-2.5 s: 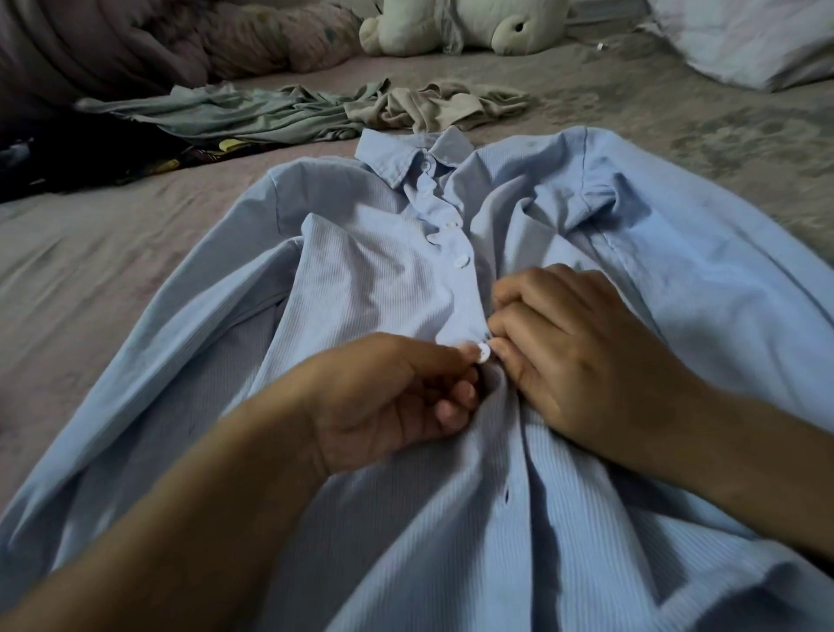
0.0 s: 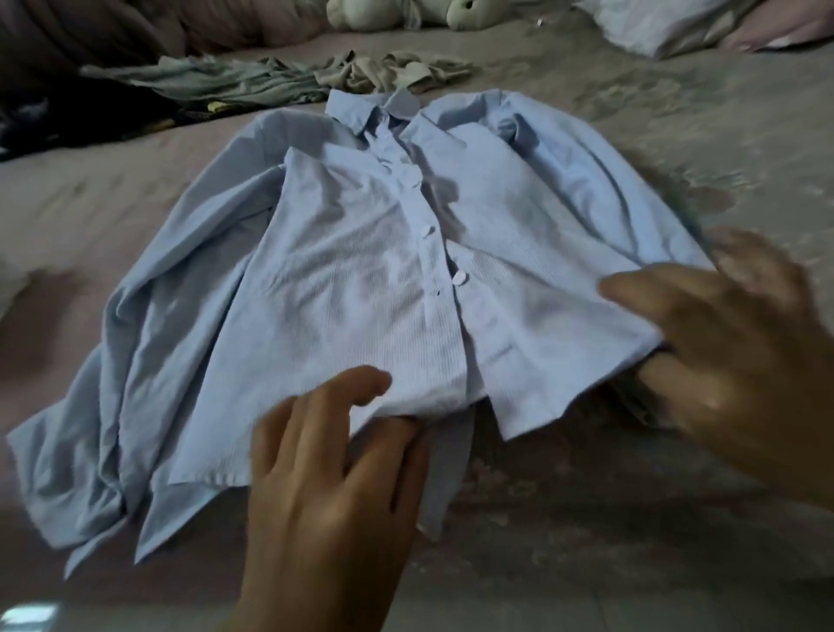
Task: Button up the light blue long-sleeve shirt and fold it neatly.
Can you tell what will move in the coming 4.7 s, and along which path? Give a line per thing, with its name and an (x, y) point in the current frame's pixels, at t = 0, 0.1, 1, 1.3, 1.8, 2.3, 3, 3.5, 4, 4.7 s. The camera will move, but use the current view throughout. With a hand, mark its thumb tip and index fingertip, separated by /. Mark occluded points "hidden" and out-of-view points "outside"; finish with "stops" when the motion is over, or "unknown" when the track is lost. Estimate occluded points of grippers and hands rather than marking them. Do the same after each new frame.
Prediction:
light blue long-sleeve shirt: (417, 261) (415, 262) (402, 270) (401, 274) (407, 260) (402, 264) (394, 269) (399, 269) stops

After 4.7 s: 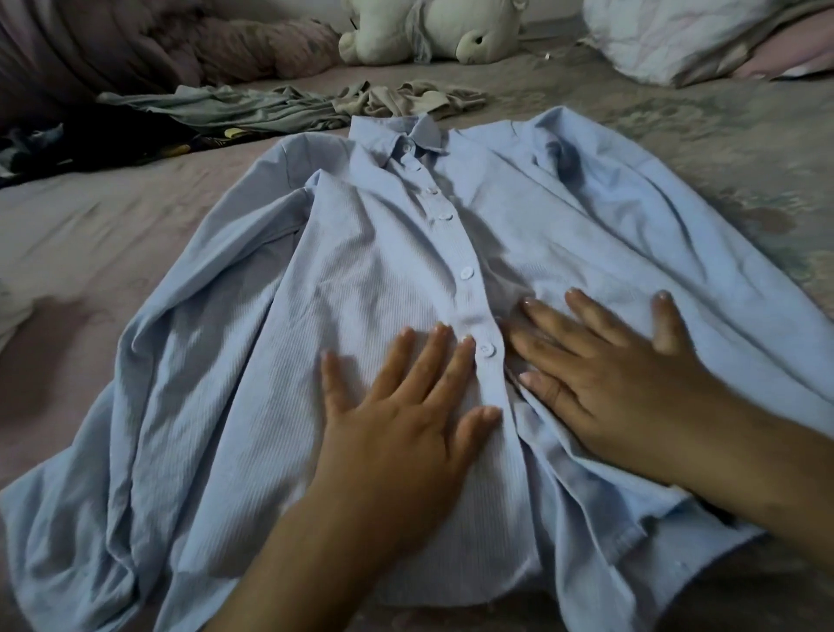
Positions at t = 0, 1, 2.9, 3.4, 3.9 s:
light blue long-sleeve shirt: (463, 300) (466, 281) outside outside outside
left hand: (493, 394)/(476, 329) (494, 230)/(484, 210) unknown
right hand: (518, 358)/(493, 308) (535, 234)/(535, 229) outside outside outside

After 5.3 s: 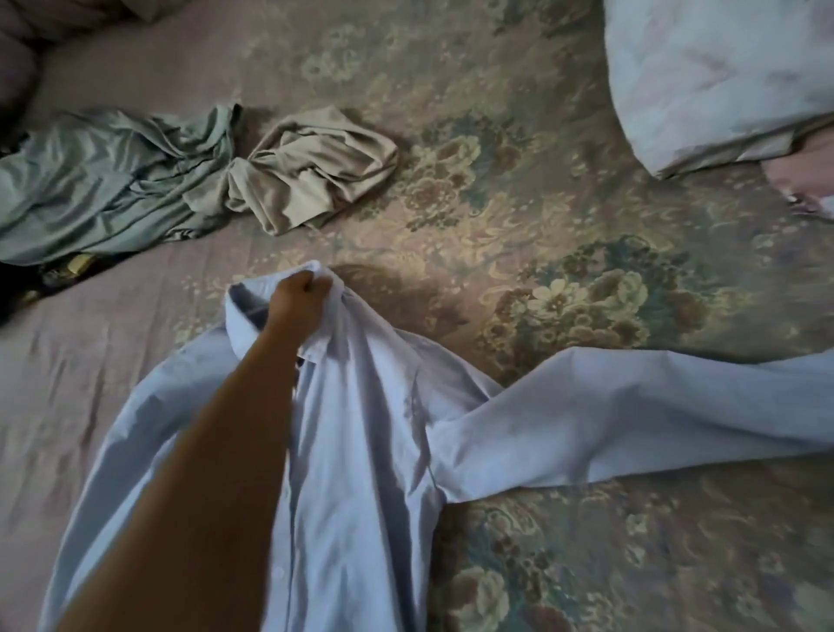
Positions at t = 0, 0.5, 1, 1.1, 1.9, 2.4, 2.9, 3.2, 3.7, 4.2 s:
light blue long-sleeve shirt: hidden hidden (327, 427) (335, 424) (348, 426) (346, 438) (348, 434) (343, 442) (319, 485) (299, 501)

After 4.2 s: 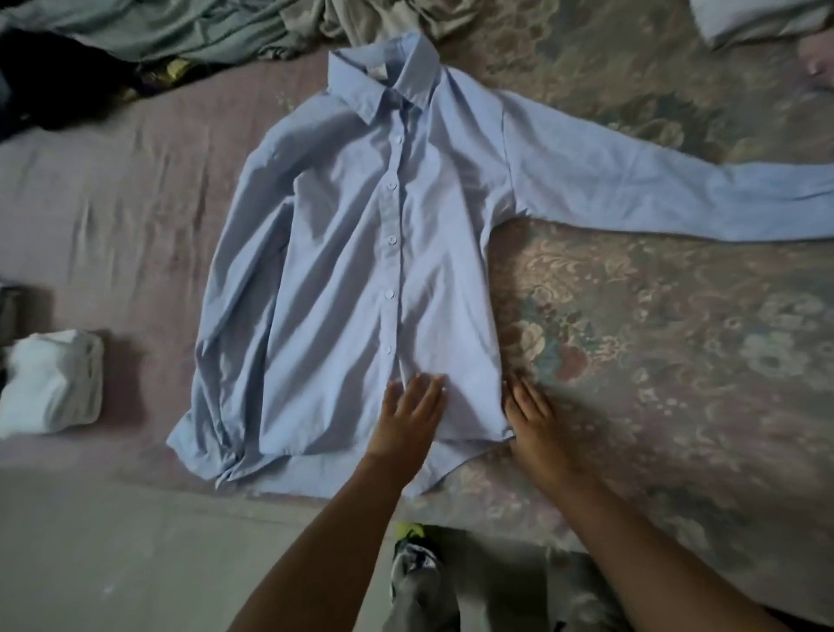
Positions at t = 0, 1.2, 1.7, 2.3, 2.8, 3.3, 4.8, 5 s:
light blue long-sleeve shirt: (391, 267) (358, 310) (338, 308) (341, 309) (364, 306) (360, 307) (356, 315) (363, 323)
left hand: (418, 453)/(433, 403) (196, 446)/(223, 411) (164, 456)/(167, 411) (277, 487)/(271, 444) (172, 469)/(180, 461) (198, 459)/(210, 407) (180, 459)/(189, 430) (189, 472)/(186, 460)
right hand: (503, 430)/(504, 394) (331, 517)/(312, 436) (276, 463)/(290, 431) (270, 467)/(279, 428) (266, 478)/(272, 444) (263, 476)/(260, 436) (518, 473)/(522, 473) (543, 478)/(556, 473)

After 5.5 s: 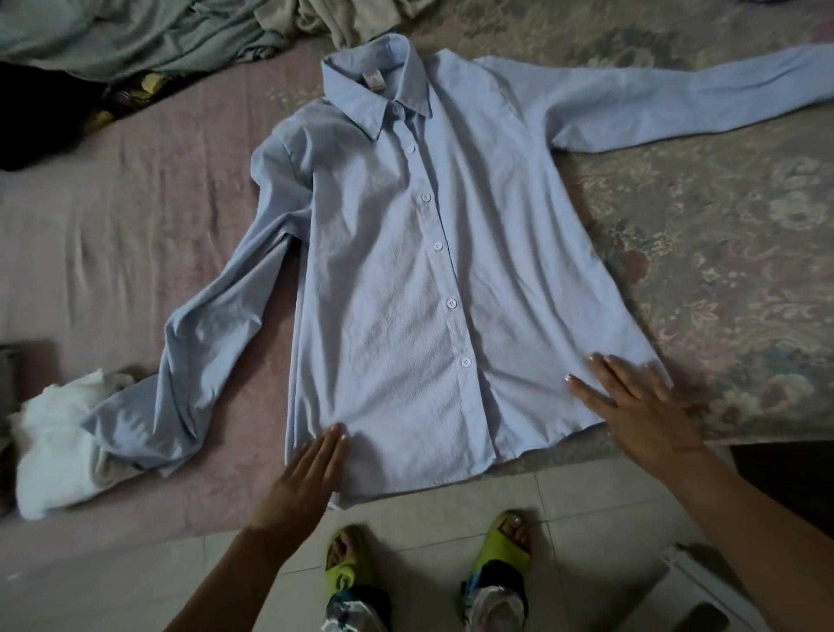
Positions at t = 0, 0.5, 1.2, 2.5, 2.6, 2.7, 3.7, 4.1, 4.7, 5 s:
light blue long-sleeve shirt: (443, 274) (443, 273) (442, 270) (409, 231) (403, 224) (408, 226) (386, 228) (380, 229) (347, 220) (326, 212)
left hand: (322, 467)/(341, 429) (466, 452)/(473, 403) (415, 379)/(398, 336) (264, 165)/(249, 168) (225, 139)/(225, 138) (215, 142)/(217, 142) (211, 228)/(220, 239) (167, 224)/(165, 226) (121, 224)/(118, 254) (94, 220)/(71, 248)
right hand: (614, 412)/(572, 371) (519, 442)/(497, 400) (453, 373)/(442, 340) (284, 217)/(290, 235) (273, 224)/(270, 229) (266, 228)/(266, 236) (260, 223)/(264, 237) (244, 198)/(265, 226) (191, 231)/(208, 253) (193, 228)/(201, 236)

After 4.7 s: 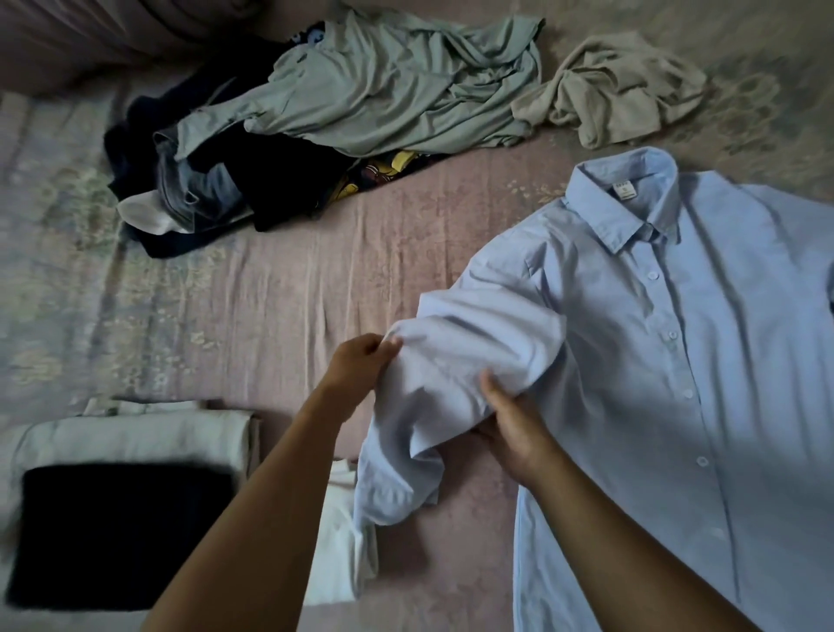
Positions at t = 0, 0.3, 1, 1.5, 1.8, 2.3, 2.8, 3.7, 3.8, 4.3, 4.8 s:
light blue long-sleeve shirt: (688, 410) (687, 411) (682, 415) (681, 420) (684, 420) (689, 424) (690, 426) (687, 418) (688, 417) (700, 418) (781, 423)
left hand: (399, 333)/(393, 363) (384, 332)/(371, 365) (351, 309)/(357, 333) (353, 352)/(351, 352) (326, 333)/(363, 328) (351, 389)/(365, 348) (331, 399)/(347, 353) (282, 455)/(307, 461) (273, 435)/(298, 461) (156, 437)/(127, 330) (386, 267)/(406, 260)
right hand: (481, 363)/(465, 368) (484, 361)/(474, 358) (433, 353)/(415, 359) (438, 357)/(429, 356) (447, 377)/(444, 352) (425, 371)/(426, 348) (408, 390)/(404, 406) (371, 473)/(355, 450) (354, 484)/(339, 456) (291, 449)/(308, 397) (378, 301)/(358, 298)

